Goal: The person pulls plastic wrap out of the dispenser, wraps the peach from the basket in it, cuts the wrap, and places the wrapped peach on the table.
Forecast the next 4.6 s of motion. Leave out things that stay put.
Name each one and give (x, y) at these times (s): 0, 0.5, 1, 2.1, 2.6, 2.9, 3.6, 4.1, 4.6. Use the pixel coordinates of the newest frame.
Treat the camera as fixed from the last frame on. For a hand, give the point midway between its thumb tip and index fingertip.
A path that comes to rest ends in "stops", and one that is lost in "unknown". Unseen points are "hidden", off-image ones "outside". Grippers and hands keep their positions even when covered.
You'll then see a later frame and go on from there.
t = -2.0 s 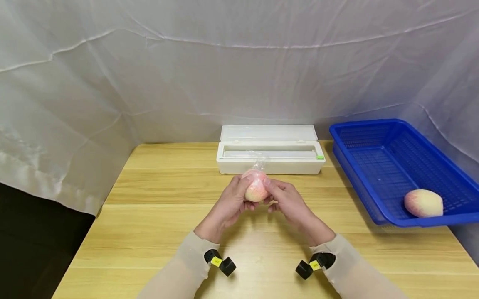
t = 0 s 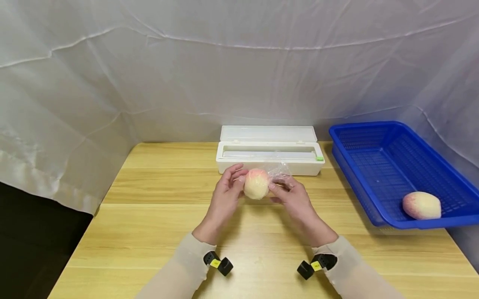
peach in clear plastic wrap: (256, 184) (254, 185) (250, 188) (249, 193) (248, 192) (248, 192) (253, 197) (250, 191) (257, 192)
left hand: (246, 171) (253, 180) (251, 180) (254, 192) (251, 192) (254, 192) (257, 190) (253, 185) (260, 187)
right hand: (271, 183) (282, 175) (289, 176) (288, 172) (288, 172) (289, 163) (283, 169) (284, 166) (266, 173)

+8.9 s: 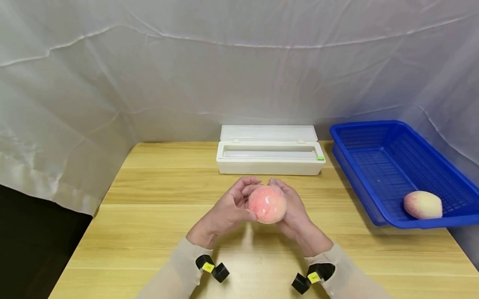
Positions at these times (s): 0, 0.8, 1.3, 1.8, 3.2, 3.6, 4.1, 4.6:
peach in clear plastic wrap: (267, 204) (263, 196) (260, 200) (261, 199) (261, 184) stops
left hand: (263, 198) (269, 192) (267, 189) (263, 183) (262, 172) (264, 172) (266, 174) (268, 171)
right hand: (268, 183) (267, 181) (262, 182) (263, 181) (266, 169) (263, 168) (270, 167) (266, 165)

